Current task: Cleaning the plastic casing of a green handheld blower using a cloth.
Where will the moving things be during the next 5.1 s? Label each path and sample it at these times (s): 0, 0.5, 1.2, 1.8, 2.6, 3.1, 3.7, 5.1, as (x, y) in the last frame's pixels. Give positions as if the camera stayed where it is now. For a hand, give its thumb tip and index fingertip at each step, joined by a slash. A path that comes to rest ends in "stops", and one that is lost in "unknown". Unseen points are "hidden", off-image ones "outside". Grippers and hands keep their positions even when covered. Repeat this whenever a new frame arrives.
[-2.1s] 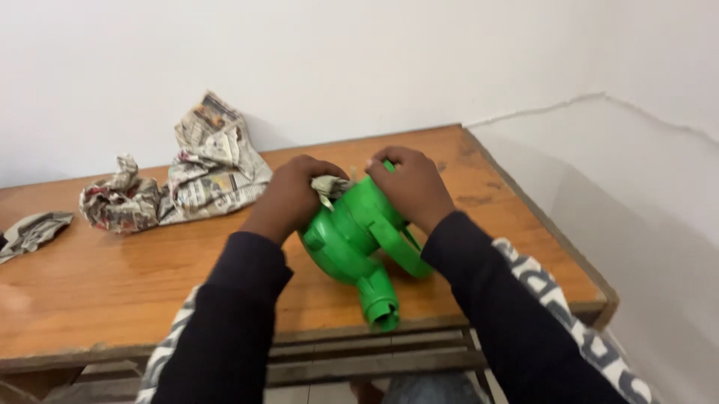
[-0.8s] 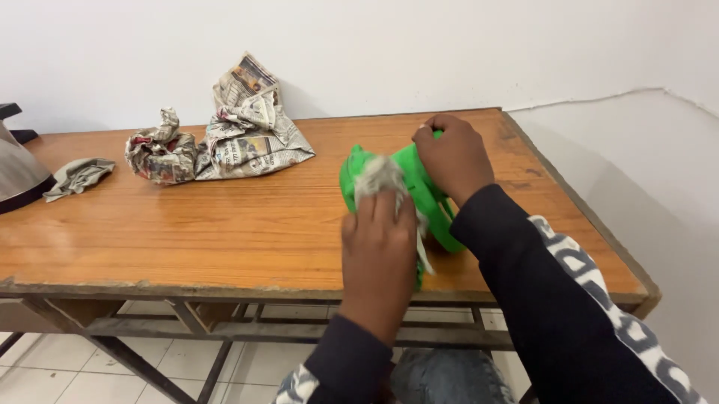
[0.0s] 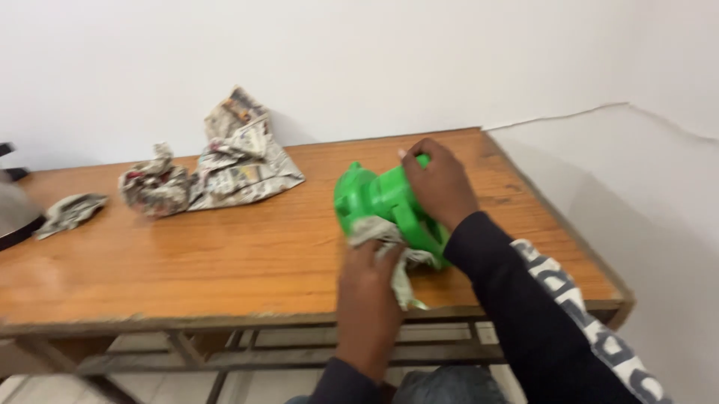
green handheld blower: (384, 204) (395, 200) (400, 203) (398, 204) (394, 193) (398, 198) (399, 198) (393, 191)
crumpled grey-beige cloth: (382, 239) (366, 205) (380, 235) (353, 202) (368, 206) (387, 224) (388, 235) (376, 207)
left hand: (388, 274)/(400, 242) (385, 238)/(386, 213) (399, 265)/(399, 240) (375, 239)/(378, 210) (387, 239)/(393, 212) (404, 259)/(413, 233) (402, 264)/(412, 237) (392, 245)/(399, 221)
right hand: (403, 155)/(413, 159) (413, 150)/(405, 164) (428, 162)/(421, 159) (426, 152)/(409, 167) (419, 137)/(412, 153) (426, 138)/(419, 155) stops

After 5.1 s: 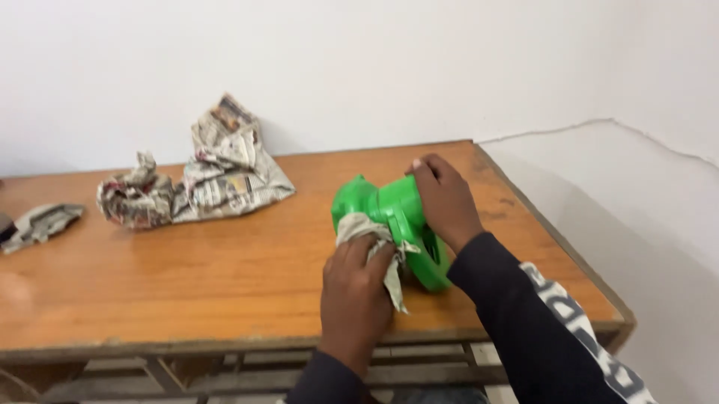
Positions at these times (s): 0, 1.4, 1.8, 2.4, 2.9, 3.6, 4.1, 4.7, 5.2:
green handheld blower: (384, 213) (384, 213) (382, 225) (422, 223) (416, 234) (410, 230) (408, 233) (380, 215) (386, 219)
crumpled grey-beige cloth: (368, 232) (383, 281) (393, 235) (407, 160) (403, 156) (409, 173) (393, 171) (377, 235) (392, 286)
left hand: (384, 273)/(392, 247) (367, 347)/(380, 315) outside/(312, 359) (415, 192)/(402, 176) (413, 176)/(395, 176) (410, 175)/(406, 160) (402, 191)/(397, 185) (414, 285)/(387, 235) (408, 305)/(386, 247)
right hand: (418, 164)/(411, 175) (421, 158)/(417, 164) (417, 166)/(412, 176) (435, 156)/(429, 164) (427, 164)/(421, 173) (428, 161)/(421, 169) (425, 166)/(422, 171) (419, 167)/(409, 172) (435, 230)/(422, 232)

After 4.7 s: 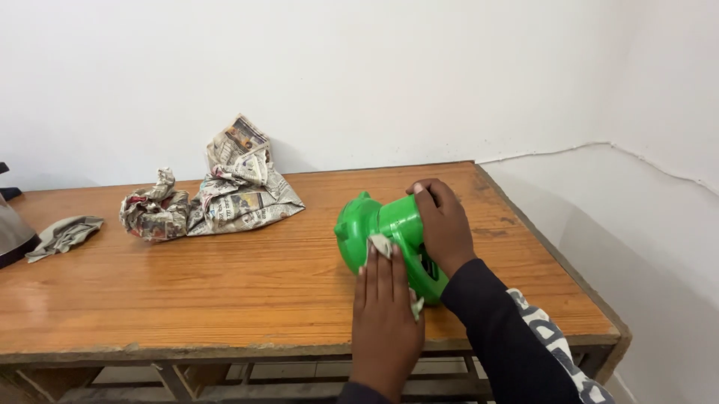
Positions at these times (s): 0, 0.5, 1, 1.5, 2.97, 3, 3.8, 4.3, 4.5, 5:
green handheld blower: (385, 230) (390, 235) (407, 202) (413, 236) (403, 239) (405, 239) (396, 245) (400, 246) stops
crumpled grey-beige cloth: (383, 247) (396, 293) (360, 282) (335, 282) (370, 282) (372, 288) (398, 326) (353, 272) (359, 323) (360, 266)
left hand: (414, 292)/(392, 248) (409, 310)/(390, 257) (360, 282)/(342, 254) (335, 287)/(308, 262) (358, 238)/(359, 218) (360, 240)/(362, 221) (380, 308)/(369, 294) (362, 310)/(358, 267) (348, 315)/(352, 285) (363, 267)/(348, 277)
right hand: (420, 189)/(411, 194) (435, 246)/(424, 249) (428, 215)/(448, 177) (418, 274)/(437, 255) (413, 302)/(413, 289) (414, 299)/(414, 290) (412, 318)/(407, 298) (418, 304)/(413, 287) (416, 308)/(415, 291) (418, 307)/(414, 284)

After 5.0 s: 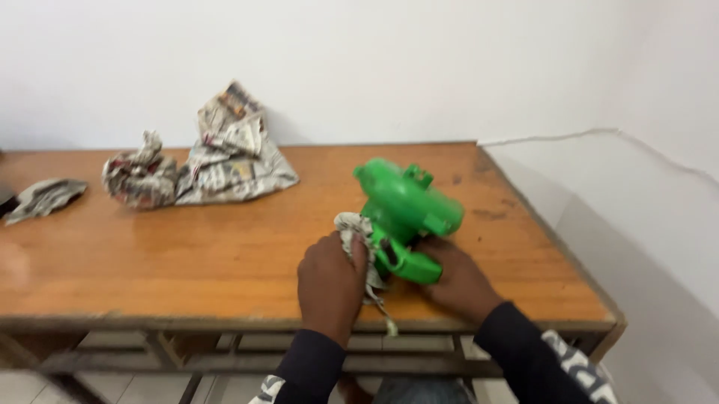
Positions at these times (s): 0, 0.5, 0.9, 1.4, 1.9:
crumpled grey-beige cloth: (356, 238) (361, 227) (372, 265) (337, 252) (325, 229)
left hand: (359, 238)/(344, 248) (357, 201)/(351, 186) (362, 224)/(355, 209) (374, 266)/(362, 231) (368, 239)/(359, 210)
right hand: (412, 280)/(409, 258) (424, 284)/(417, 263) (416, 297)/(415, 276) (416, 273)/(408, 260) (403, 281)/(409, 259)

